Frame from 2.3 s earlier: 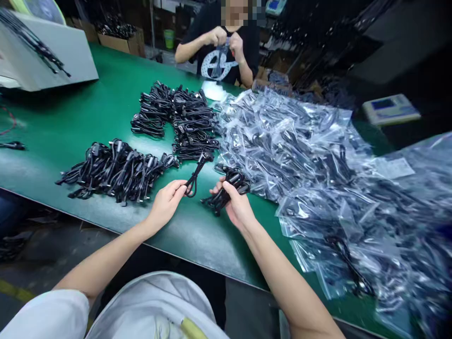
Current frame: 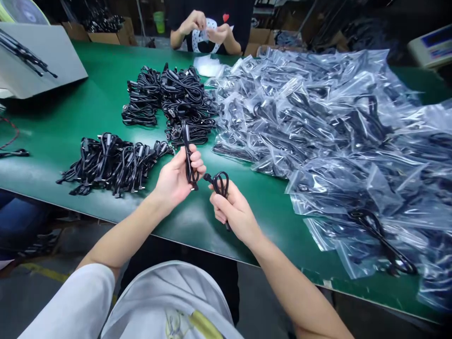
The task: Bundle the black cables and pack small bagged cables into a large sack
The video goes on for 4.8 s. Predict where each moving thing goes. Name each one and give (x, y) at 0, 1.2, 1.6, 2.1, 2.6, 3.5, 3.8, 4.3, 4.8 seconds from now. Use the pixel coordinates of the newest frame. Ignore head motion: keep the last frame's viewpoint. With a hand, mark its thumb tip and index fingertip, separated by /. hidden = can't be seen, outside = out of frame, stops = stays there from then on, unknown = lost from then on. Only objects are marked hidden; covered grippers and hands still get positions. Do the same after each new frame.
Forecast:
coiled black cable: (222, 193) (206, 198) (206, 201) (201, 203) stops
coiled black cable: (189, 158) (178, 155) (176, 157) (169, 158) stops
left hand: (184, 145)/(192, 149) (187, 157)/(183, 146) (187, 157)/(181, 150) (179, 155)/(179, 151) stops
right hand: (212, 192)/(211, 189) (198, 190)/(201, 196) (198, 190)/(201, 197) (193, 194)/(196, 201) (195, 193)/(198, 200) (196, 194)/(198, 200) (194, 194)/(197, 200) stops

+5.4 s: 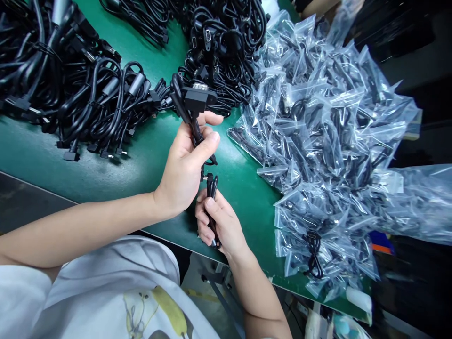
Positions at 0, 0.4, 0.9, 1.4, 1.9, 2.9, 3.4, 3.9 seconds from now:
coiled black cable: (211, 209) (214, 208) (213, 209) (212, 209) (211, 209) (255, 194) (262, 203) (250, 190)
coiled black cable: (194, 122) (198, 122) (196, 123) (194, 123) (195, 123) (203, 133) (231, 162) (228, 156)
left hand: (218, 134)/(218, 122) (222, 134)/(224, 123) (217, 135)/(218, 122) (218, 133)/(219, 123) (219, 134)/(219, 124) (233, 151)/(229, 142) (263, 177)/(236, 182) (258, 170)/(241, 160)
right hand: (206, 195)/(200, 201) (207, 197)/(202, 202) (206, 196)/(201, 202) (205, 197)/(200, 202) (205, 197)/(200, 202) (253, 186)/(247, 191) (257, 213)/(248, 201) (250, 194)/(233, 200)

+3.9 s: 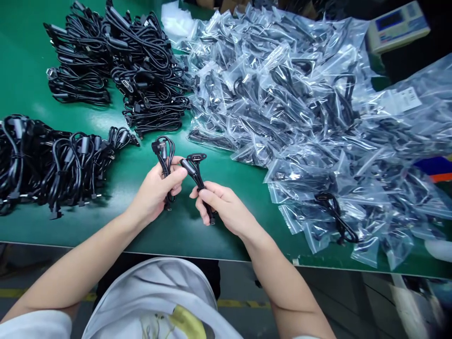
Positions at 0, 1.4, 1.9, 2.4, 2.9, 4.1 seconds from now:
coiled black cable: (201, 186) (222, 190) (268, 179) (270, 180) (254, 185) (211, 204)
coiled black cable: (166, 169) (191, 186) (241, 174) (245, 173) (235, 173) (191, 200)
left hand: (192, 169)/(185, 165) (211, 191)/(204, 198) (212, 202)/(219, 202) (215, 203)/(218, 207) (215, 207)/(218, 211) (202, 189)/(191, 181)
right hand: (197, 191)/(193, 200) (206, 185)/(207, 189) (255, 153)/(245, 157) (256, 155)/(243, 163) (237, 167)/(224, 169) (186, 207)/(182, 209)

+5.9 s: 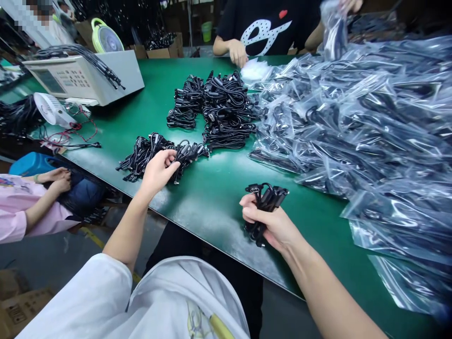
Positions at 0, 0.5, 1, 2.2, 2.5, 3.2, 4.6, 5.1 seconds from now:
coiled black cable: (270, 211) (273, 209) (266, 203) (267, 204) (280, 196) hidden hidden hidden
coiled black cable: (174, 164) (244, 182) (238, 183) (250, 197) (265, 190) (286, 191) (281, 197) (270, 198)
left hand: (178, 163)/(178, 155) (246, 183)/(244, 172) (238, 171)/(228, 165) (247, 179)/(237, 175) (250, 191)/(243, 182) (254, 215)/(246, 213) (260, 205)/(251, 204) (254, 183)/(252, 179)
right hand: (242, 210)/(242, 205) (249, 195)/(250, 202) (243, 193)/(249, 202) (248, 193)/(242, 198) (260, 187)/(257, 186) (278, 188)/(273, 186) (264, 193)/(262, 188) (252, 196)/(249, 191)

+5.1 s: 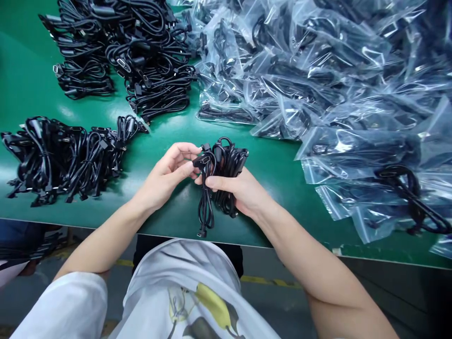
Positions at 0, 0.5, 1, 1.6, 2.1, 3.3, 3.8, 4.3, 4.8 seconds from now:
coiled black cable: (206, 188) (202, 188) (196, 176) (213, 163) (228, 155) (228, 158) (225, 167) (225, 175) (215, 179)
coiled black cable: hidden hidden hidden hidden hidden hidden (96, 147) (96, 153) (114, 163)
left hand: (200, 163)/(199, 154) (205, 175)/(195, 168) (199, 167)/(182, 162) (202, 171)/(194, 167) (219, 204)/(215, 206) (218, 201)/(203, 207) (128, 165)/(116, 148) (97, 161)/(98, 144) (143, 175)/(138, 168)
right hand: (202, 182)/(200, 173) (195, 192)/(201, 179) (192, 193)/(203, 181) (208, 167)/(213, 162) (223, 166)/(225, 154) (228, 156)/(223, 145) (226, 164)/(218, 153) (217, 182)/(212, 161) (205, 182)/(210, 169)

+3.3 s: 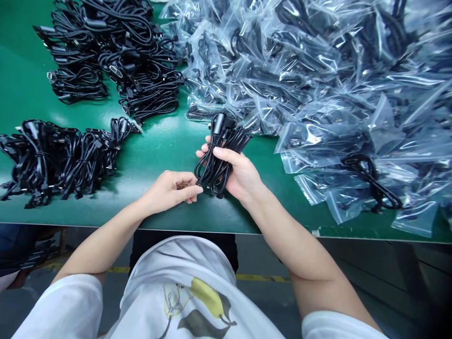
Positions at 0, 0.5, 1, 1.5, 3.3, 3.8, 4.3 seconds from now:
coiled black cable: (213, 151) (210, 158) (209, 164) (202, 169) hidden hidden hidden
coiled black cable: hidden (91, 146) (92, 151) (108, 162) hidden hidden (162, 170)
left hand: (206, 190)/(193, 198) (122, 162)/(110, 147) (92, 159)/(93, 143) (137, 172)/(132, 167) unknown
right hand: (211, 148)/(208, 140) (210, 155)/(204, 147) (202, 170)/(198, 153) (193, 172)/(198, 162) unknown

